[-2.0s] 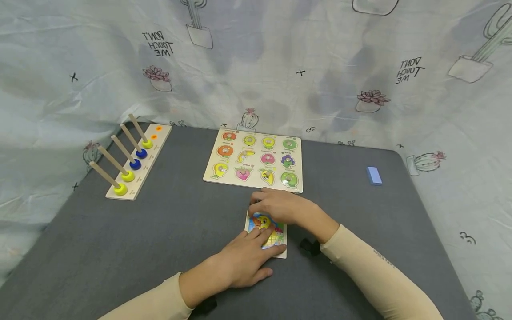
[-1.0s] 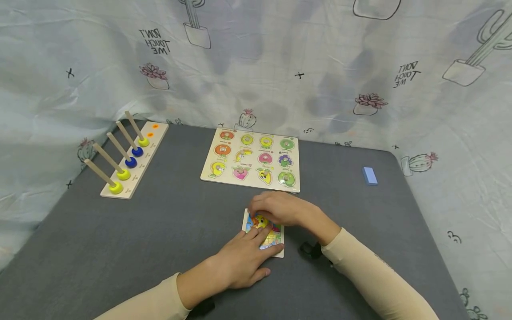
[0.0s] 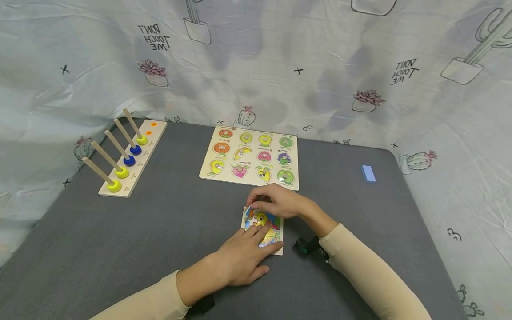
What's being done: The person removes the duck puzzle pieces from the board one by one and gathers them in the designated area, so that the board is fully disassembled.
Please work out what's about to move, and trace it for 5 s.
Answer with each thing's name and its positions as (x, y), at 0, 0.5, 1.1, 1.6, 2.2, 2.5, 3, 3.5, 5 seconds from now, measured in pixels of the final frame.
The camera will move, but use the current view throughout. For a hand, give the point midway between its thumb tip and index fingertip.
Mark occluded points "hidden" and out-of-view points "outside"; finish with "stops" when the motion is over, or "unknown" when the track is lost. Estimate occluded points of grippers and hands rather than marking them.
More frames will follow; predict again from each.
blue puzzle piece with orange duck beak: (254, 212) (270, 206) (294, 209) (306, 211) stops
right hand: (247, 209) (264, 202) (290, 205) (301, 208) (303, 209) (302, 208) (290, 204) (271, 207) (250, 218)

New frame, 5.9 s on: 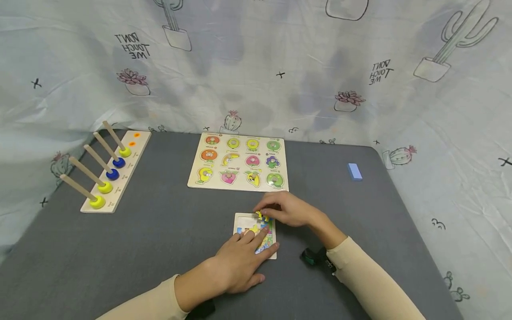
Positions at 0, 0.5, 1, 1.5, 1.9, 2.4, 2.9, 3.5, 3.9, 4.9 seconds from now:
yellow duck head puzzle piece: (262, 217) (286, 214) (299, 217) (312, 215) (318, 214) (318, 215) (317, 214) hidden hidden hidden
left hand: (271, 266) (272, 264) (272, 264) (271, 264) (271, 265) (271, 263) (268, 261) (263, 263) stops
right hand: (256, 215) (280, 211) (293, 214) (307, 212) (312, 212) (313, 212) (311, 210) (291, 210) (277, 209) (259, 222)

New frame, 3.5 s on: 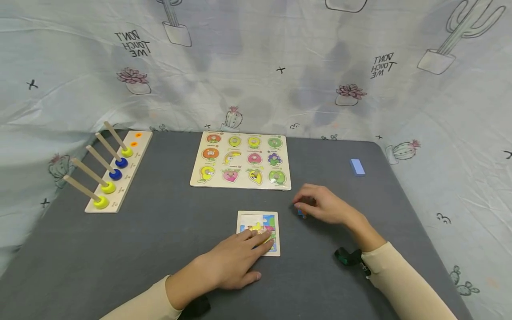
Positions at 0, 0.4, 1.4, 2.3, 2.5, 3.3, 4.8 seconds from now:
blue and green corner puzzle piece: (270, 220) (270, 220) (270, 221) (270, 222) (270, 221) (272, 219) (313, 213)
right hand: (293, 208) (279, 208) (261, 220) (260, 221) (260, 221) (265, 219) (309, 206)

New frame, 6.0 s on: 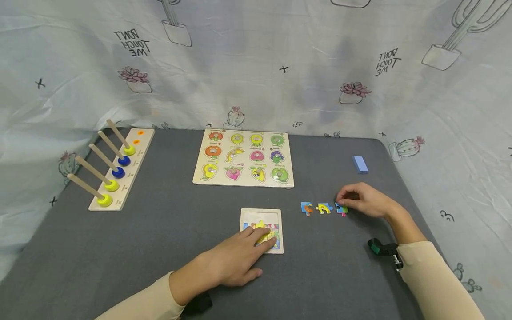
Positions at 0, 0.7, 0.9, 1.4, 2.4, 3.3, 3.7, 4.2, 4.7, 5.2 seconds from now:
left hand: (268, 258) (268, 264) (268, 270) (274, 272) stops
right hand: (337, 205) (326, 199) (318, 200) (288, 204) (250, 219) (246, 221) stops

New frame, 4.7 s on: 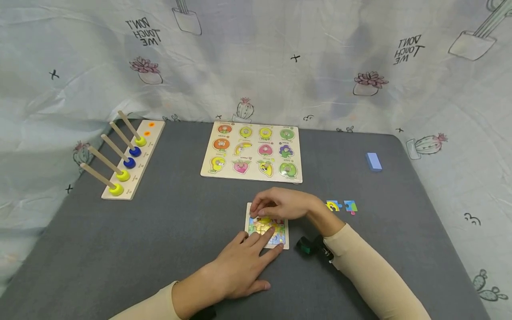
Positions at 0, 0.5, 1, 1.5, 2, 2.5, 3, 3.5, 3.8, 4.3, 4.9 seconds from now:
blue and yellow duck chest puzzle piece: (254, 223) (255, 223) (254, 223) (255, 223) (261, 213) (282, 207) (307, 211) (318, 223) stops
left hand: (276, 270) (276, 270) (274, 268) (275, 267) (273, 266) (273, 262) (273, 262) (274, 256) (274, 256) (274, 259) (276, 261)
right hand: (252, 215) (250, 215) (250, 220) (249, 221) (256, 211) (277, 204) (303, 209) (314, 220) (317, 224) (316, 224) (312, 219)

